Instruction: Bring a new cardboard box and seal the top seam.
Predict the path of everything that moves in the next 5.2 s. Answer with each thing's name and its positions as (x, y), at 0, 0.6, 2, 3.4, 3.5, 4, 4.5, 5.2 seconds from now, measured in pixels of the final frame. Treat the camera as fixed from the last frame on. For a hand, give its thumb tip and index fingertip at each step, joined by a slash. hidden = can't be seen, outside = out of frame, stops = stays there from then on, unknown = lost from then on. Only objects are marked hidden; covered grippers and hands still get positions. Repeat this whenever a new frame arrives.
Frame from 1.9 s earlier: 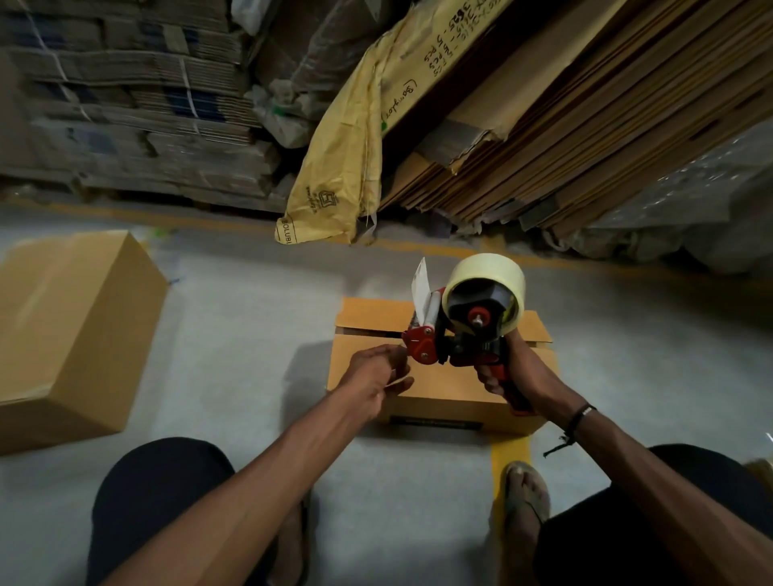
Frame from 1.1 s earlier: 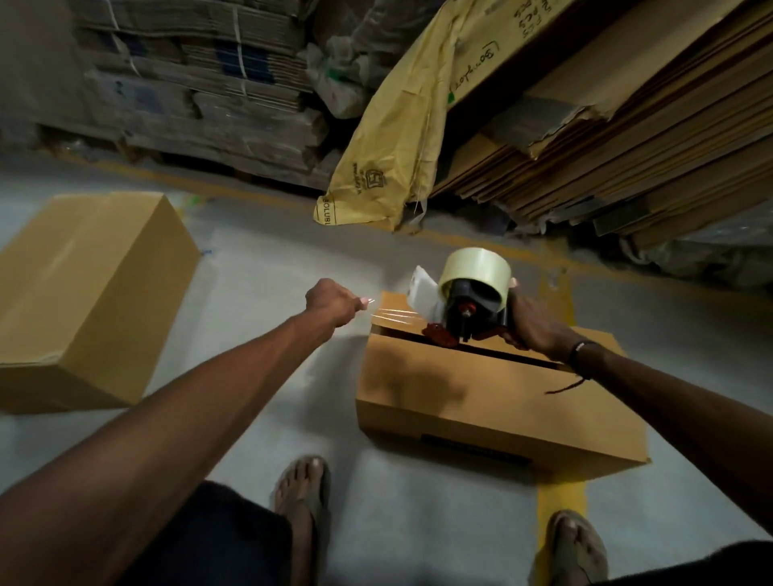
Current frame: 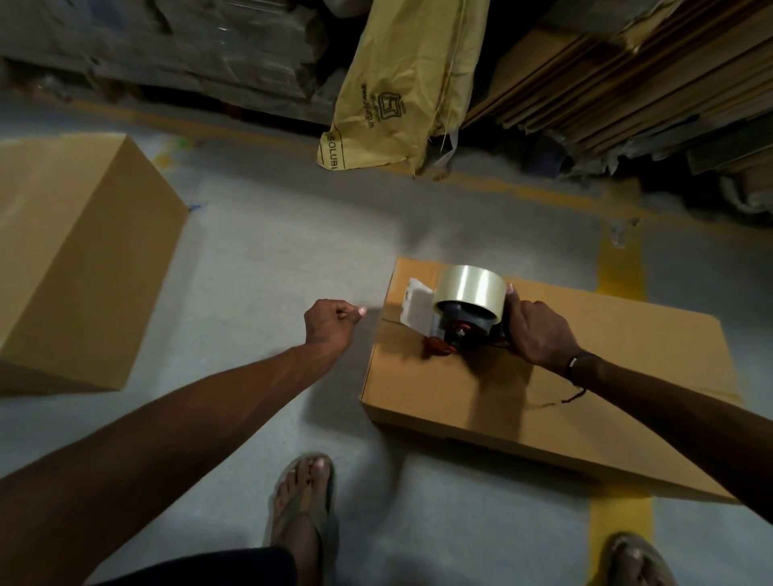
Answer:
red and black tape dispenser: (461, 314) (462, 314) (566, 344) (731, 376) (734, 376) outside outside outside
left hand: (363, 309)/(360, 316) (370, 331)/(368, 325) (470, 357)/(442, 307) (695, 434)/(656, 371) (693, 434)/(658, 369) (691, 431)/(649, 365) outside/(730, 362) outside/(720, 348)
right hand: (508, 289)/(512, 327) (508, 296)/(517, 316) (623, 318)/(612, 329) outside/(772, 397) outside outside outside outside

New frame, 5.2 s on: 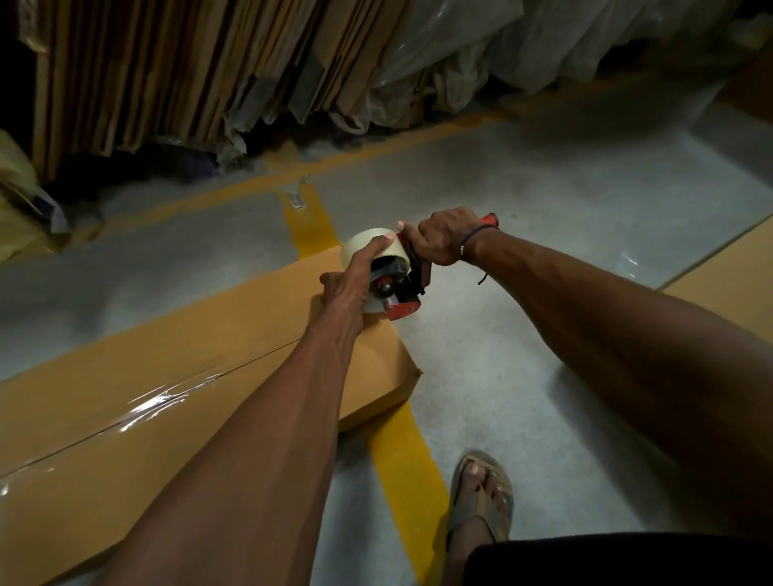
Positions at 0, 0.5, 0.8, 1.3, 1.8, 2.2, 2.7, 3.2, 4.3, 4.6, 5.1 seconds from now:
red and black tape dispenser: (391, 275) (399, 273) (403, 269) (418, 294) (415, 312) stops
left hand: (387, 233)/(346, 271) (395, 233)/(355, 268) (400, 235)/(346, 277) (395, 319)/(366, 295) (380, 321)/(371, 302) (378, 321)/(370, 303) (375, 323)/(370, 304) (368, 337)/(364, 303) (181, 437)/(153, 383) (156, 453)/(124, 400) (115, 475)/(85, 428)
right hand: (397, 231)/(434, 252) (406, 231)/(442, 255) (421, 229)/(453, 257) (434, 308)/(446, 317) (421, 340)/(427, 348) (432, 314)/(432, 333) (371, 284)/(371, 315) (378, 283)/(378, 278) (173, 428)/(172, 379) (185, 419)/(193, 366) (106, 473)/(111, 409)

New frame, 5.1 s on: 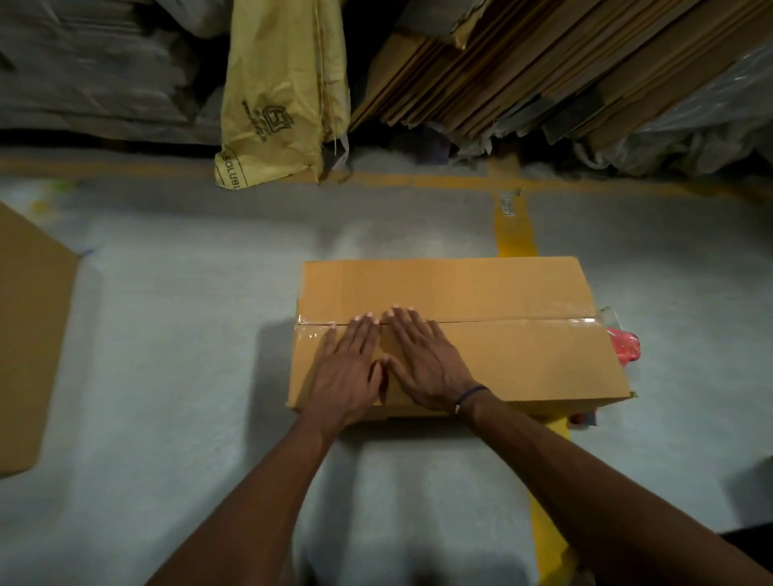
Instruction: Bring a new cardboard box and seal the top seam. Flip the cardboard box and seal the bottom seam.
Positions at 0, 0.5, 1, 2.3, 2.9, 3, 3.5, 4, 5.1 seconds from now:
brown cardboard box: (457, 332) (457, 332) (457, 332) (419, 336) (398, 361) (394, 359) (428, 313) (468, 294) (465, 300)
red and black tape dispenser: (621, 347) (621, 347) (621, 347) (621, 347) (621, 347) (621, 347) (621, 347) (600, 348) (621, 312)
left hand: (384, 358)/(371, 316) (333, 351)/(278, 335) (326, 352)/(309, 325) (480, 386)/(454, 352) (463, 450)/(389, 419) (462, 453)/(393, 421) (432, 401)/(405, 369) (473, 380)/(480, 350) (509, 403)/(519, 379)
right hand: (386, 353)/(393, 311) (361, 364)/(375, 321) (436, 360)/(443, 318) (558, 356)/(593, 332) (531, 377)/(560, 353) (522, 352)/(540, 320) (533, 371)/(560, 346) (602, 368)/(610, 380) (716, 341)/(648, 379)

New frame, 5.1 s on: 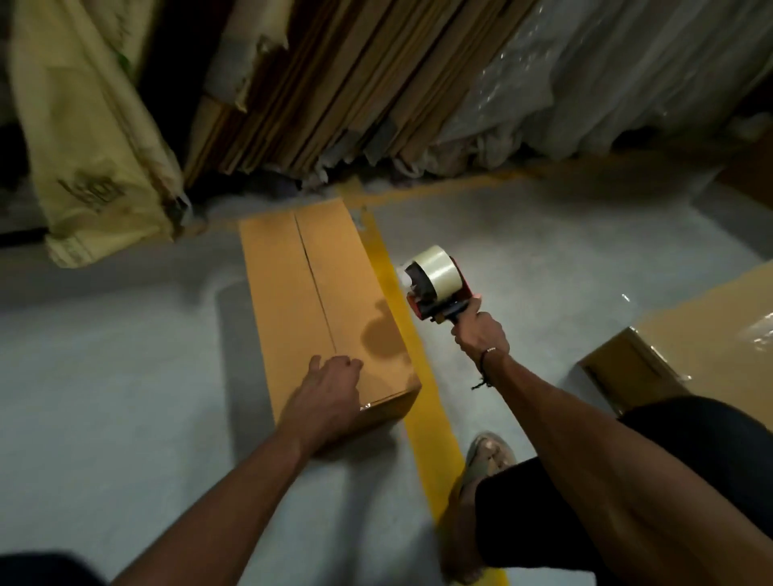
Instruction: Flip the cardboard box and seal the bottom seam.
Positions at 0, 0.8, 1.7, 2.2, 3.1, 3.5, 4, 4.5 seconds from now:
red and black tape dispenser: (438, 288) (366, 345) (338, 344) (328, 378) (359, 379) (368, 378) (373, 387) (359, 396)
left hand: (345, 388)/(356, 366) (259, 432)/(301, 452) (267, 449)/(295, 463) (232, 465)/(232, 457) (257, 445)/(250, 446) (262, 437)/(254, 438) (272, 440)/(251, 451) (293, 422)/(275, 429)
right hand: (476, 293)/(454, 334) (420, 372)/(412, 460) (378, 384)/(373, 475) (366, 393)/(386, 472) (381, 353)/(401, 387) (397, 364)/(407, 374) (408, 389)/(405, 360) (384, 369)/(402, 388)

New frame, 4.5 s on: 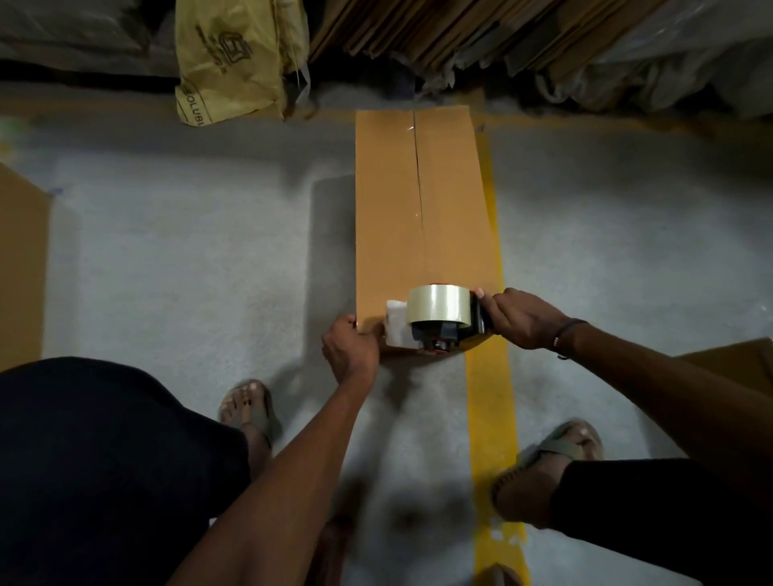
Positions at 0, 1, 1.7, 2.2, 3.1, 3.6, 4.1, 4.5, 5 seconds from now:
red and black tape dispenser: (438, 318) (511, 312) (543, 306) (536, 311) (535, 305) (544, 256) (527, 296) (522, 313) (531, 312)
left hand: (377, 321)/(359, 322) (427, 322)/(432, 302) (457, 332)/(471, 323) (547, 277)/(509, 300) (537, 281)/(503, 300) (532, 284)/(484, 298) (481, 308)/(484, 299) stops
right hand: (480, 298)/(491, 322) (550, 280)/(572, 315) (581, 277)/(600, 315) (565, 279)/(584, 318) (566, 278)/(583, 309) (574, 249)/(598, 275) (530, 336)/(538, 339) (521, 344)/(530, 347) (500, 317)/(495, 313)

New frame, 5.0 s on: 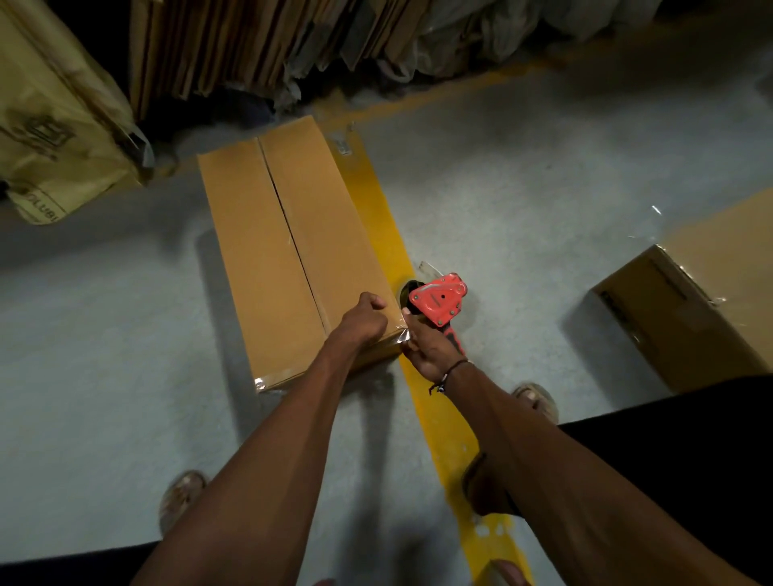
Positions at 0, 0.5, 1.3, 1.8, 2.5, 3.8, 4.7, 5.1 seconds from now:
brown cardboard box: (297, 249) (297, 249) (297, 249) (297, 249) (297, 249) (297, 249) (300, 256) (293, 274)
left hand: (373, 323)/(382, 306) (339, 339)/(339, 338) (337, 372)/(340, 341) (311, 381)/(336, 345) (292, 384)/(274, 338) (250, 394)/(269, 348) (269, 287)/(217, 284) (273, 317)/(230, 309)
right hand: (403, 318)/(395, 317) (372, 311)/(376, 308) (363, 348)/(355, 330) (386, 338)/(355, 332) (386, 334)/(352, 325) (400, 338)/(362, 337) (348, 262)/(376, 245) (339, 275)/(366, 254)

